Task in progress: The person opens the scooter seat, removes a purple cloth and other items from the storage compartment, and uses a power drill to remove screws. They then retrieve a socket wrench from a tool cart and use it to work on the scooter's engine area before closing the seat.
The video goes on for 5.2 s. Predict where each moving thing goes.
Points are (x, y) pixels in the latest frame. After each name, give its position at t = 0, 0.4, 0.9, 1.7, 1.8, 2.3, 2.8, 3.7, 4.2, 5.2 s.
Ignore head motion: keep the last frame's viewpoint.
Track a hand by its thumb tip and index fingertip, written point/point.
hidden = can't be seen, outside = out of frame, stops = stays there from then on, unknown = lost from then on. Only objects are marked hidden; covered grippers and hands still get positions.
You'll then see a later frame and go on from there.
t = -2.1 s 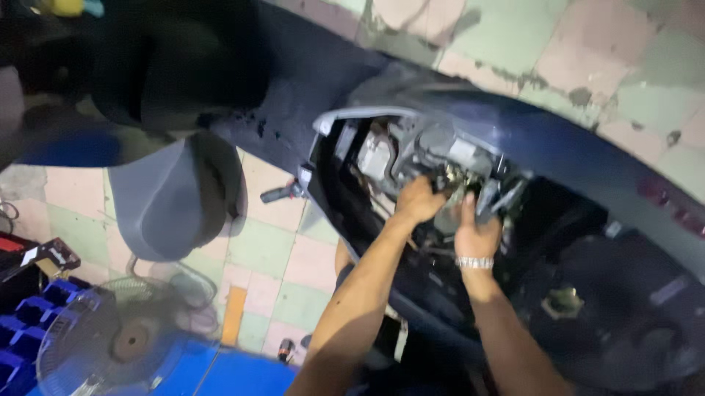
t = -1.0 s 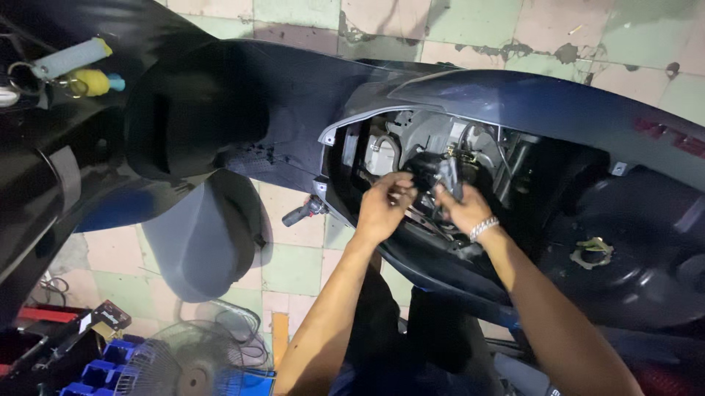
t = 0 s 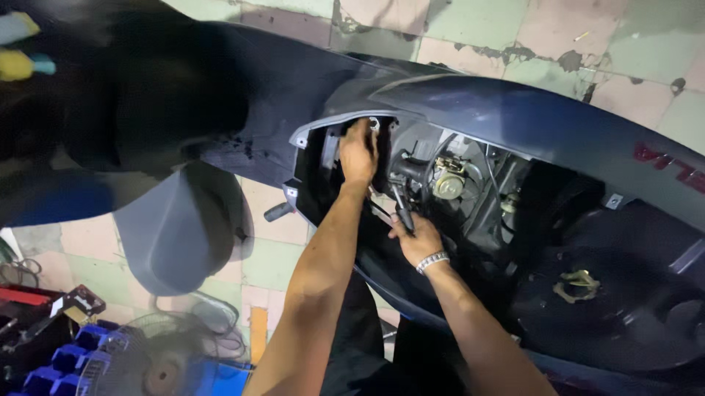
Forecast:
black-handled wrench bar: (403, 211) (422, 202) (429, 190) (431, 162) (435, 161) (438, 166) (416, 144) (404, 120) (423, 126) (391, 136)
silver tubular socket: (373, 126) (356, 125) hidden hidden hidden hidden hidden hidden hidden hidden
left hand: (375, 128)/(367, 114) (364, 124)/(356, 123) (364, 114)/(358, 114) (372, 114)/(367, 108) (372, 113)/(366, 105) (371, 112)/(367, 107) (372, 115)/(367, 103) (377, 109)/(378, 104) (383, 112)/(377, 103) (378, 109)/(372, 104)
right hand: (393, 216)/(396, 226) (411, 205)/(418, 200) (419, 187)/(418, 199) (418, 160)/(425, 154) (422, 161)/(428, 154) (425, 166)/(430, 160) (411, 144)/(415, 139) (390, 115)/(404, 112) (409, 121)/(414, 125) (390, 140)/(396, 130)

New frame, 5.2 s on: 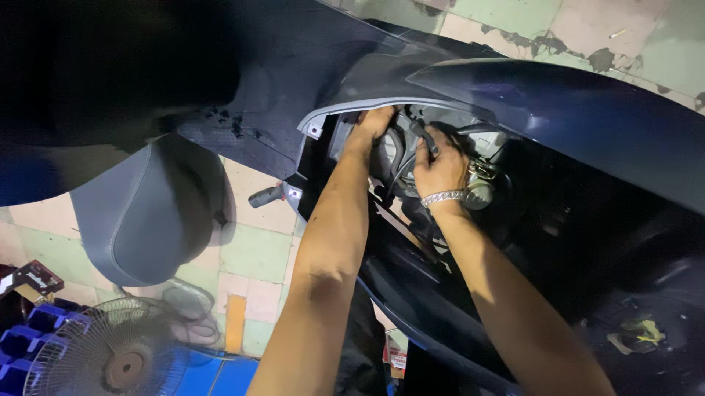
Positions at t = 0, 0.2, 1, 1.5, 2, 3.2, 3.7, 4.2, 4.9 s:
black-handled wrench bar: (422, 134) (415, 128) hidden hidden (437, 165) (414, 121) (426, 118) (424, 122) (421, 129)
right hand: (421, 140)/(429, 127) (415, 134)/(422, 120) (405, 115)/(410, 110) (426, 126)/(428, 114) (435, 173)/(450, 166) (413, 130)/(423, 124) (410, 117)/(416, 114) (441, 105)/(432, 105) (410, 135)/(420, 126)

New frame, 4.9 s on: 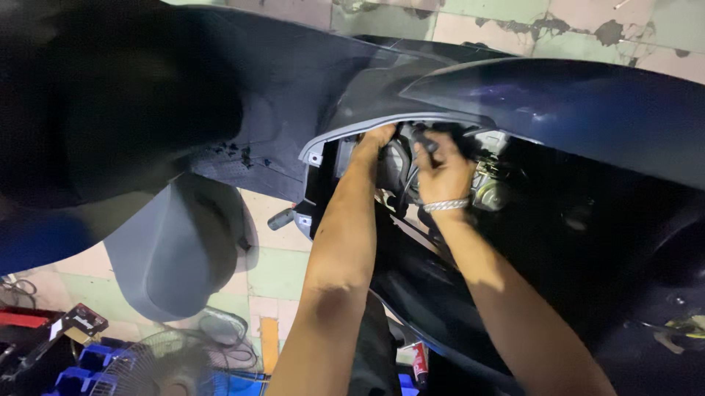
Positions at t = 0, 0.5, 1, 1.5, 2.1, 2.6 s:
black-handled wrench bar: (423, 140) (396, 138) (441, 138) (439, 136) (438, 133) (449, 145)
right hand: (413, 147)/(422, 136) (393, 155)/(392, 139) (424, 126)/(426, 133) (460, 125)/(449, 129) (428, 135)/(438, 126) (440, 139)/(449, 141)

